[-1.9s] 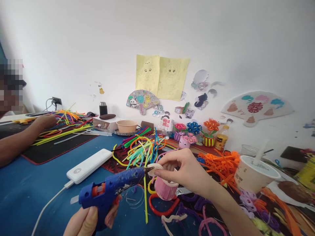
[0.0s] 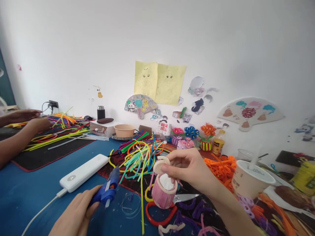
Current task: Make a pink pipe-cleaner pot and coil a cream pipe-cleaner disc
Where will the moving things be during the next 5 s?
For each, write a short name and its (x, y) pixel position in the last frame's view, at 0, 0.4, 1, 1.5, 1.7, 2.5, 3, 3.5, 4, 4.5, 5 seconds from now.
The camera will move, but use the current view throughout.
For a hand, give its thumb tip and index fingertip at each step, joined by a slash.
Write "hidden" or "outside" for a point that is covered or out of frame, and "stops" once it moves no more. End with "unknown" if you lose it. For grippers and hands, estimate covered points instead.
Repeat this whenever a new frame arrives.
blue hot glue gun: (108, 189) (115, 193) (115, 193) (115, 193) hidden hidden hidden hidden hidden hidden hidden
coiled cream pipe-cleaner disc: (161, 166) (175, 159) (205, 149) (218, 140) (220, 136) (212, 131) (209, 131) (205, 130) (209, 135) stops
left hand: (95, 203)/(101, 190) (132, 181)/(135, 166) (208, 160)/(210, 131) (218, 141)/(221, 130) (218, 136)/(221, 127) (213, 132)/(213, 123) (207, 132)/(207, 125) (202, 130)/(204, 123) (210, 135)/(208, 130) (209, 133)/(208, 129) (208, 131)/(210, 127)
right hand: (159, 171)/(160, 171) (173, 161)/(175, 164) (202, 151)/(199, 151) (213, 140)/(214, 142) (216, 136)/(215, 139) (209, 130)/(208, 132) (206, 129)/(204, 131) (212, 129)/(207, 123) (209, 129)/(205, 133) (207, 132)/(201, 135) (209, 129)/(205, 133)

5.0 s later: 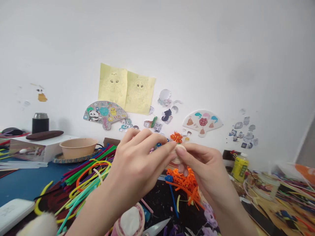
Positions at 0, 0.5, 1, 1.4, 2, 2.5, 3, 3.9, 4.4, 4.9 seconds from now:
right hand: (175, 149)/(172, 154) (175, 148)/(171, 149) (173, 147)/(170, 147) (173, 147)/(170, 147) (174, 145)/(172, 146) (177, 147)/(174, 145) (178, 146)/(177, 144) (180, 147)/(177, 148) (182, 144)/(177, 145) (181, 146)/(176, 144)

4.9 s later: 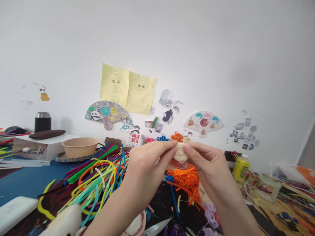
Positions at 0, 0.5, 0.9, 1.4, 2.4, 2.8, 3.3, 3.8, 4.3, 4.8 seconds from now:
left hand: (174, 150)/(178, 146) (174, 150)/(178, 148) (175, 152)/(182, 151) (175, 153)/(182, 153) (172, 147)/(173, 154) (172, 150)/(174, 149) (173, 151)/(177, 151) (175, 152)/(179, 151) (175, 151)/(181, 152) (174, 151)/(180, 155)
right hand: (183, 147)/(178, 145) (181, 146)/(177, 145) (179, 147)/(176, 146) (179, 147)/(174, 149) (175, 150)/(170, 148) (176, 149)/(173, 148) (176, 148)/(173, 146) (179, 148)/(175, 144) (180, 149)/(176, 145) (179, 148)/(176, 147)

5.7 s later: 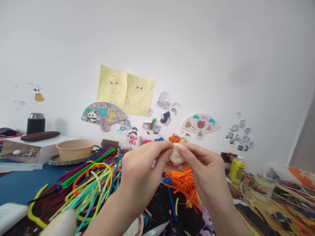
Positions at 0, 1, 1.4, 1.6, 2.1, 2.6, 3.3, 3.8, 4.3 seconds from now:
left hand: (170, 150)/(176, 151) (171, 153)/(178, 158) (174, 156)/(178, 159) (174, 155)/(178, 158) (175, 153)/(176, 150) (174, 152)/(178, 148) (176, 154)/(183, 153) (174, 154)/(183, 154) (173, 151)/(178, 155)
right hand: (179, 148)/(174, 143) (177, 148)/(175, 147) (177, 149)/(176, 148) (177, 149)/(176, 149) (179, 148)/(179, 146) (180, 148)/(175, 147) (180, 149)/(177, 150) (180, 149)/(176, 148) (179, 150)/(176, 151)

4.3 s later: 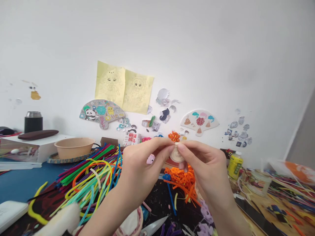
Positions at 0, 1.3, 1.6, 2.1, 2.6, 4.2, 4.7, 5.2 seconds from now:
coiled cream pipe-cleaner disc: (177, 153) (172, 154) stops
left hand: (171, 147)/(176, 151) (172, 148)/(171, 153) (164, 143)/(164, 156) (134, 166)/(134, 169) (110, 170)/(113, 169) unknown
right hand: (177, 146)/(174, 148) (175, 152)/(169, 156) (169, 154)/(168, 155) (172, 157)/(174, 156) (172, 155)/(171, 153) stops

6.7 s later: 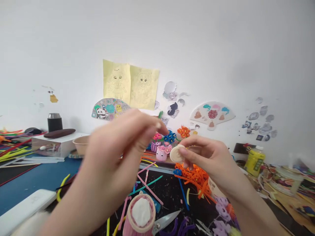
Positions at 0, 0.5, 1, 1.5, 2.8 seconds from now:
long cream pipe cleaner: (158, 126) (78, 176) (95, 176) (98, 176) (116, 180)
left hand: (160, 137)/(167, 147) (169, 144)/(170, 151) (173, 147)/(177, 149) (175, 146)/(176, 150) (121, 123)/(126, 129)
right hand: (177, 150)/(178, 151) (180, 149)/(180, 137) (179, 149)/(178, 148) (179, 148)/(177, 149) (186, 153)/(184, 140)

